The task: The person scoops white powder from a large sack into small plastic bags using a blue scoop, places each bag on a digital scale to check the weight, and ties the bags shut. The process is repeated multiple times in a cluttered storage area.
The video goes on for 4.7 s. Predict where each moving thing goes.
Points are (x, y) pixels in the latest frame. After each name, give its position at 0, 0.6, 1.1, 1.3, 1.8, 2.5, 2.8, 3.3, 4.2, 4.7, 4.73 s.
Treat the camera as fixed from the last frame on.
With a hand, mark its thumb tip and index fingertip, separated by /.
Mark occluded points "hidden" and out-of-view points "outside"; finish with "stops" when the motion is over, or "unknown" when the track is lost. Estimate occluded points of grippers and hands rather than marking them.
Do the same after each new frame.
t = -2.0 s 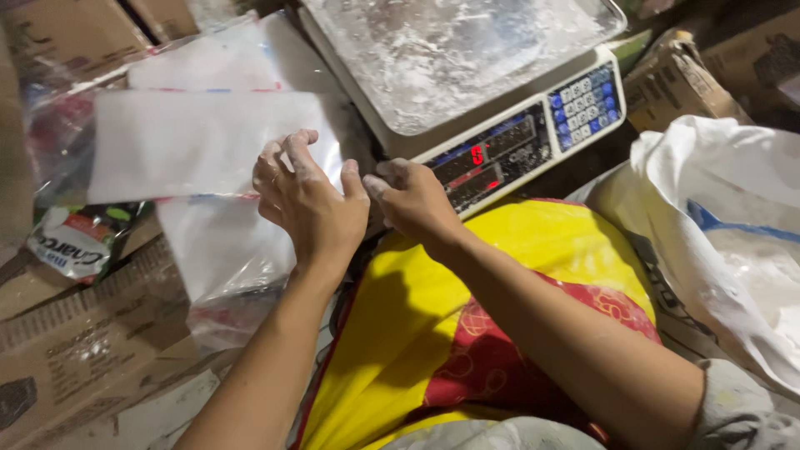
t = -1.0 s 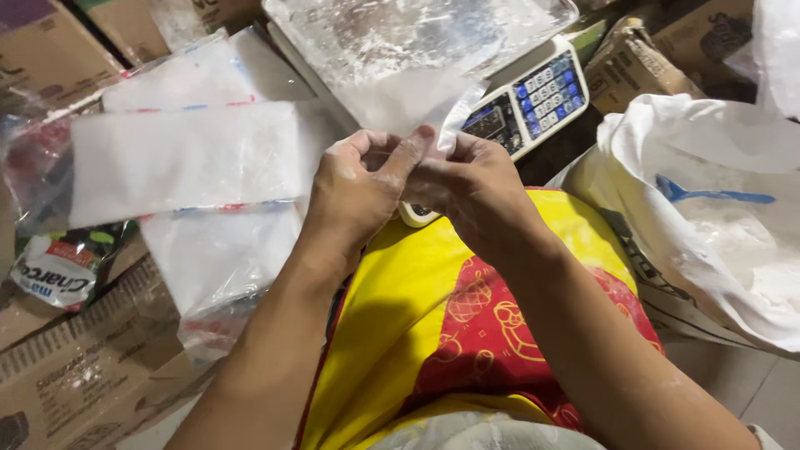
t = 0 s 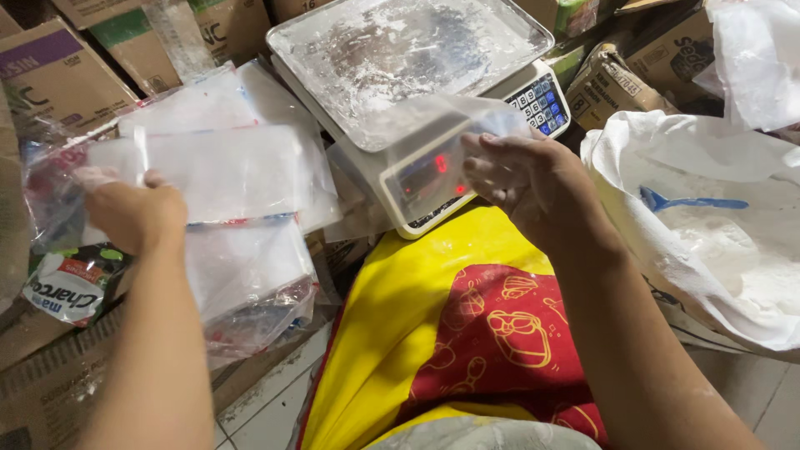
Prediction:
clear plastic bag: (419, 162) (543, 152) (551, 177) (559, 168) (575, 146) (573, 151) (585, 160) (563, 190) (572, 190) (597, 160) (594, 164)
left hand: (155, 182)/(113, 185) (441, 173)/(455, 187) (486, 171)/(476, 170) (519, 167)/(501, 176) (533, 180)/(528, 181) (541, 183)/(523, 198) (516, 175)/(507, 177) (504, 161)/(512, 173) (510, 147)/(519, 159) (572, 177)/(543, 139) (566, 170)/(542, 137)
right hand: (491, 144)/(478, 133) (675, 71)/(679, 63) (648, 150)/(717, 113) (537, 199)/(557, 165) (529, 204)/(532, 180) (541, 193)/(544, 174) (572, 172)/(557, 180) (604, 197)/(593, 196) (632, 182)/(603, 195) (653, 164)/(647, 133) (638, 175)/(638, 148)

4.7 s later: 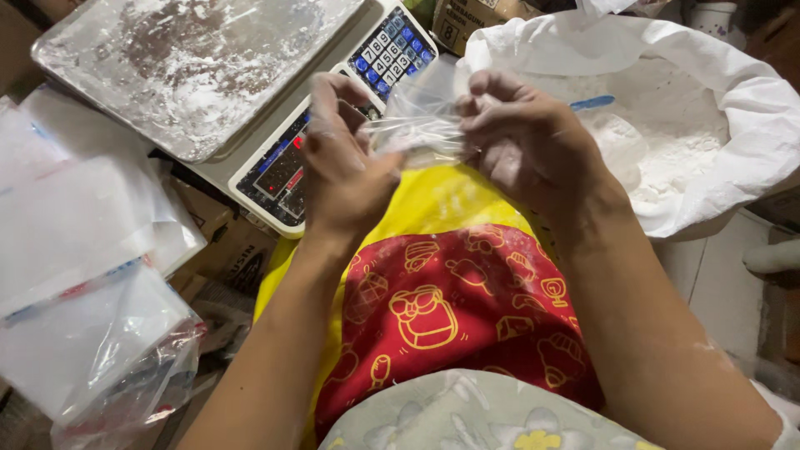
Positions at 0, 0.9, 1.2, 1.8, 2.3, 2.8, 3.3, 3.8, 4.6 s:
clear plastic bag: (428, 119) (464, 136) (480, 135) (487, 141) (487, 152) (482, 157) (489, 151) (486, 140) (523, 98)
translucent white plastic scoop: (615, 148) (615, 148) (615, 148) (621, 152) (644, 102) (590, 140) (598, 152) (577, 131) (634, 93)
left hand: (405, 133)/(365, 104) (431, 125)/(445, 101) (449, 125)/(461, 104) (467, 132)/(477, 117) (472, 140)/(477, 128) (466, 145)/(476, 139) (466, 143)/(478, 134) (449, 135)/(469, 114) (517, 79)/(532, 65)
right hand: (470, 120)/(467, 89) (539, 81)/(537, 62) (575, 97)/(582, 83) (578, 174)/(615, 107) (589, 146)/(668, 81) (561, 165)/(604, 129) (594, 143)/(592, 151) (614, 130)/(611, 138) (689, 95)/(692, 88)

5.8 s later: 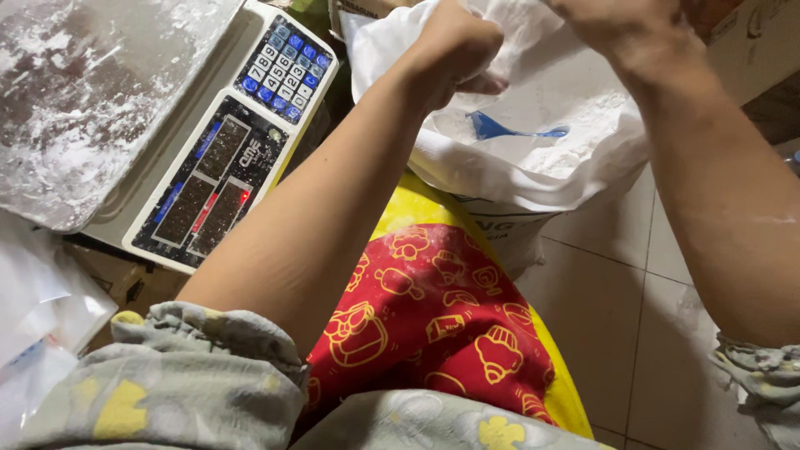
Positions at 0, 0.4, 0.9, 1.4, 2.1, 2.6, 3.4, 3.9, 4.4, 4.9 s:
clear plastic bag: (469, 100) (481, 102) (482, 104) (478, 105) (478, 107) (477, 107) (468, 125) (479, 110) outside outside
translucent white plastic scoop: (538, 35) (541, 38) (538, 40) (533, 41) (540, 39) (550, 34) (524, 161) (524, 161) (524, 161) hidden
left hand: (487, 41)/(488, 40) (489, 45)/(502, 40) (485, 53)/(501, 42) (473, 64)/(476, 26) (462, 68)/(477, 35) (456, 71)/(464, 24) (439, 102)/(448, 53) (448, 83)/(449, 60) outside outside
right hand: (532, 34)/outside (534, 39)/outside (532, 44)/(546, 3) (534, 51)/(548, 12) (527, 51)/(541, 15) (521, 56)/(535, 20) (500, 86)/(524, 59) (507, 75)/(509, 49) outside outside

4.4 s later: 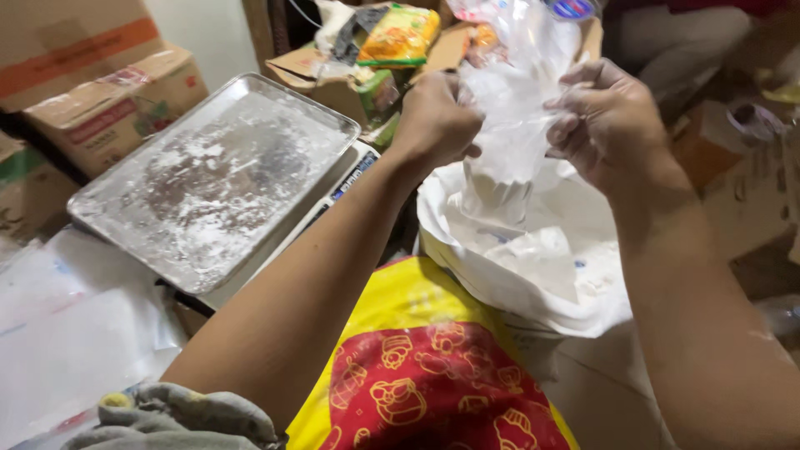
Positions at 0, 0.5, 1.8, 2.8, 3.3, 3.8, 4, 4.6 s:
clear plastic bag: (506, 150) (286, 117) (209, 150) (195, 121) (204, 149) (231, 162) (230, 168) (208, 143)
left hand: (471, 113)/(470, 117) (255, 15)/(237, 15) (128, 151)/(147, 161) (92, 50)/(94, 47) (118, 72)/(120, 85) (230, 137)/(173, 92) (230, 128)/(226, 113) (215, 134)/(212, 109)
right hand: (561, 94)/(568, 79) (324, 16)/outside (259, 124)/(274, 122) (209, 47)/(203, 27) (217, 121)/(219, 60) (197, 105)/(213, 124) (194, 97)/(197, 102) (173, 106)/(169, 135)

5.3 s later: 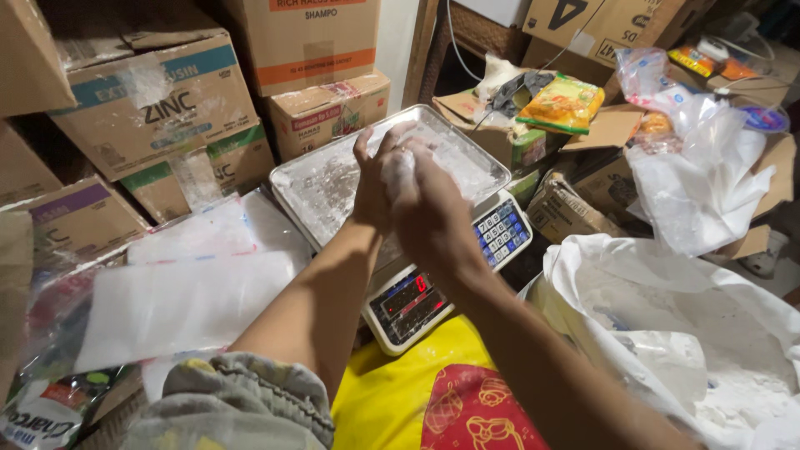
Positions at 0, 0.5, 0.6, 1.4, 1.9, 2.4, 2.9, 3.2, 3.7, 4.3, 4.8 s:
clear plastic bag: (399, 181) (407, 201) (407, 201) (490, 207) (419, 168) (407, 182) (409, 217) (402, 220) (394, 225) (401, 221) (405, 219)
left hand: (420, 168)/(426, 147) (421, 135)/(428, 155) (422, 135)/(430, 154) (512, 93)/(511, 98) (432, 110)/(425, 109) (431, 135)/(437, 126) (407, 167)/(396, 167) (389, 171)/(396, 167) (378, 161)/(367, 139) (386, 171)/(369, 144) (395, 175)/(392, 162)
right hand: (404, 159)/(384, 182) (465, 143)/(469, 119) (445, 130)/(439, 101) (498, 144)/(481, 153) (437, 140)/(432, 150) (452, 127)/(434, 129) (416, 165)/(404, 165) (398, 177)/(408, 171) (393, 175)/(399, 162) (409, 181)/(420, 156) (415, 171)/(441, 153)

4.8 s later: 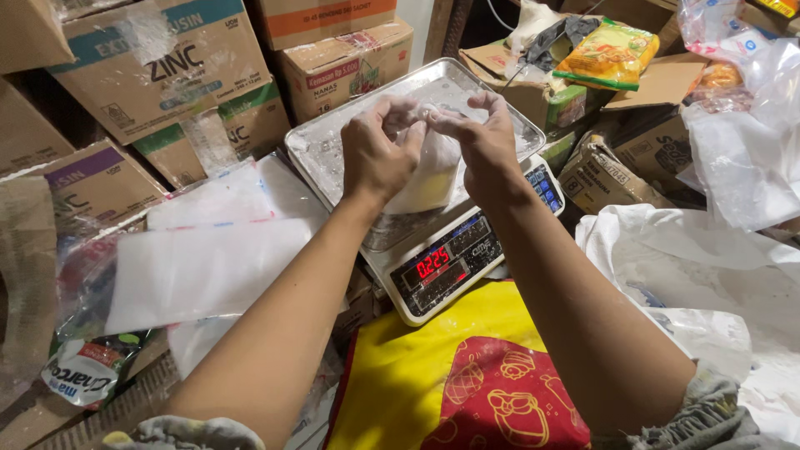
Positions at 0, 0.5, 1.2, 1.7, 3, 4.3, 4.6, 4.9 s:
left hand: (418, 122)/(415, 108) (423, 117)/(394, 83) (426, 130)/(427, 121) (427, 129)/(422, 130) (408, 114)/(412, 115) (447, 111)/(426, 121) (438, 115)/(427, 120) (430, 119)/(428, 121)
right hand: (440, 118)/(470, 97) (439, 128)/(469, 108) (446, 130)/(469, 109) (442, 140)/(471, 99) (429, 141)/(426, 123) (436, 99)/(430, 119) (447, 95)/(451, 105) (447, 78)/(466, 95)

